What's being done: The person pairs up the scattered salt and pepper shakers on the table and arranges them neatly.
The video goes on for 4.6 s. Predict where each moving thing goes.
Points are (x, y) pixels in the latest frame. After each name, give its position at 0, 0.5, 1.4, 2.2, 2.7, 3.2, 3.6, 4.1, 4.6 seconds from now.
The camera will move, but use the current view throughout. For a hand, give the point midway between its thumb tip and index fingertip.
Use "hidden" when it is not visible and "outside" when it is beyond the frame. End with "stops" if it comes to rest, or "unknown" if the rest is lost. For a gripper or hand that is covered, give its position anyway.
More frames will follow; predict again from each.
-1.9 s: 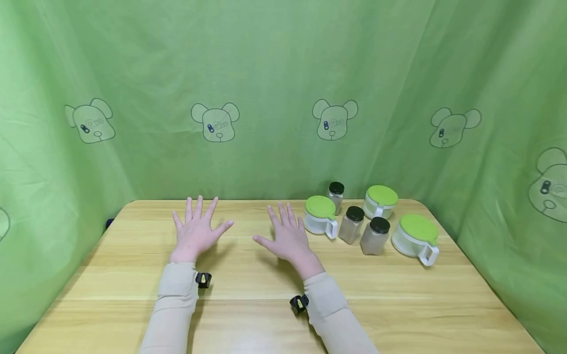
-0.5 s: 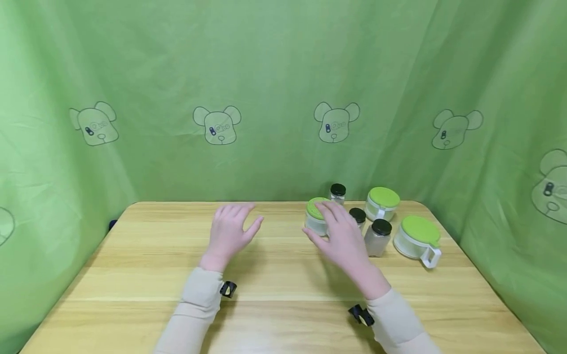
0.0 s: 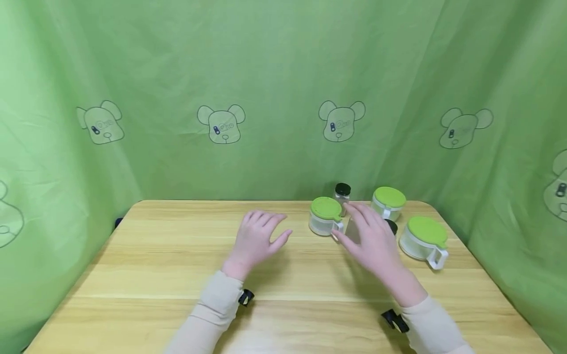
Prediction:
left hand: (302, 223) (318, 232) (362, 235) (396, 231) (400, 224) (399, 229) (400, 231) (405, 234) (406, 237)
right hand: (352, 218) (372, 226) (408, 218) (434, 212) (438, 219) (438, 228) stops

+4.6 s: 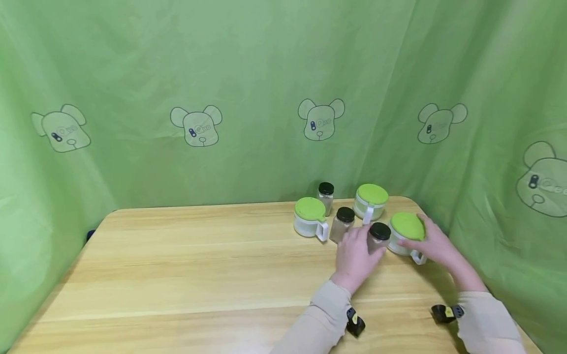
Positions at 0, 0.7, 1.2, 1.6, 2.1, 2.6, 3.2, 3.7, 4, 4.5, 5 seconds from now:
glass shaker with black cap: (377, 240) (379, 242) (379, 242) (378, 244) (376, 245) (376, 243) (372, 244) (364, 247) (357, 249) (338, 251) (325, 253)
seasoning jar with green lid and white handle: (406, 234) (406, 236) (407, 237) (406, 237) (407, 238) (408, 237) (406, 238) (402, 240) (397, 241) (391, 244) (384, 246)
left hand: (389, 234) (392, 236) (393, 239) (393, 238) (392, 238) (391, 237) (387, 240) (378, 243) (372, 245) (354, 247) (342, 248)

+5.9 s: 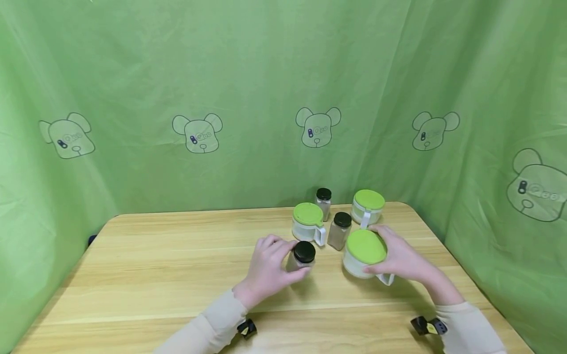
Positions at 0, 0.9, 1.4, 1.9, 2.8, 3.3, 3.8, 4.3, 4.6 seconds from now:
glass shaker with black cap: (301, 260) (275, 256) (266, 256) (259, 252) (244, 244) (235, 241) (224, 238) (214, 236) (208, 234)
seasoning jar with green lid and white handle: (365, 255) (350, 259) (336, 256) (323, 253) (299, 250) (286, 248) (272, 248) (258, 249) (253, 248)
left hand: (317, 256) (291, 253) (282, 252) (276, 247) (260, 238) (249, 233) (238, 230) (229, 228) (223, 226)
right hand: (378, 247) (362, 251) (348, 248) (335, 244) (312, 241) (300, 238) (286, 240) (273, 241) (268, 239)

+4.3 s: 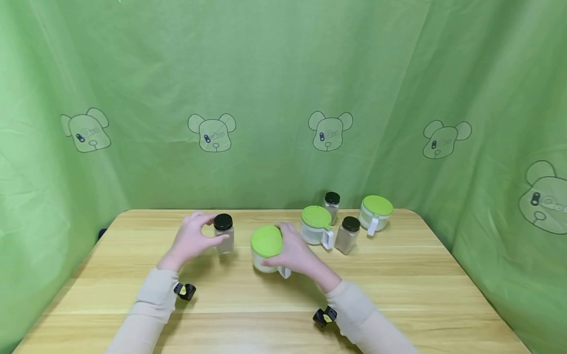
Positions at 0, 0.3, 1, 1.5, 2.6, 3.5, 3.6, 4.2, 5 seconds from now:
glass shaker with black cap: (224, 234) (218, 232) (203, 230) (194, 230) (176, 233) (172, 234) stops
seasoning jar with green lid and white handle: (268, 249) (262, 248) (247, 243) (237, 238) (217, 235) (208, 233) (208, 233) (203, 237) (199, 239)
left hand: (239, 227) (233, 225) (218, 222) (209, 222) (189, 223) (186, 227) (186, 228) (185, 230) (184, 232)
right hand: (283, 241) (278, 239) (262, 235) (252, 229) (234, 229) (225, 227) (225, 227) (220, 230) (216, 232)

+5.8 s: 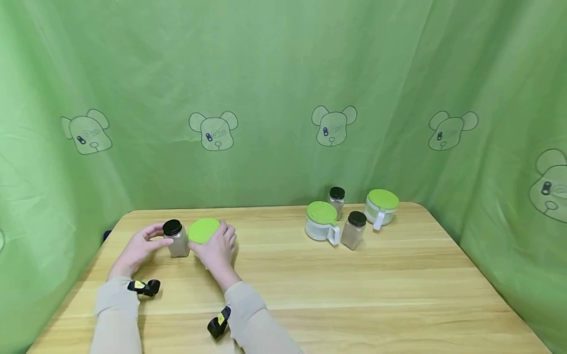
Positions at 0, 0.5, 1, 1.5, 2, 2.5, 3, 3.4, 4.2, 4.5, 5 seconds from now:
left hand: (188, 233) (184, 231) (184, 231) (184, 228) (183, 220) (194, 216) (209, 218) (222, 220) (250, 229) (260, 233) (275, 243)
right hand: (221, 231) (221, 232) (221, 232) (221, 228) (229, 221) (236, 220) (248, 227) (259, 233) (283, 231) (293, 229) (310, 228)

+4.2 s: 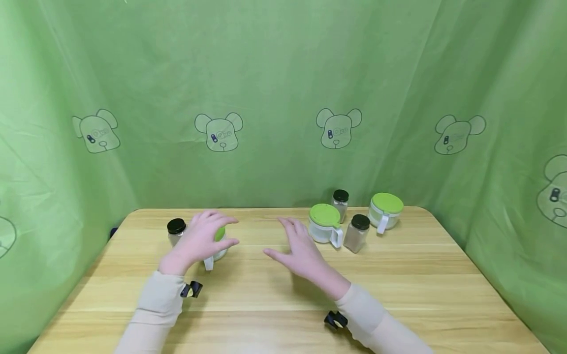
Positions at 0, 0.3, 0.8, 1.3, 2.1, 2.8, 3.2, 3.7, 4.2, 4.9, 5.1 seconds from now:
left hand: (253, 229) (263, 234) (278, 244) (287, 251) (305, 258) (328, 246) (339, 237) (352, 229) (362, 222) (371, 218) (372, 219)
right hand: (286, 232) (296, 230) (312, 230) (329, 228) (357, 220) (379, 209) (390, 201) (397, 193) unknown

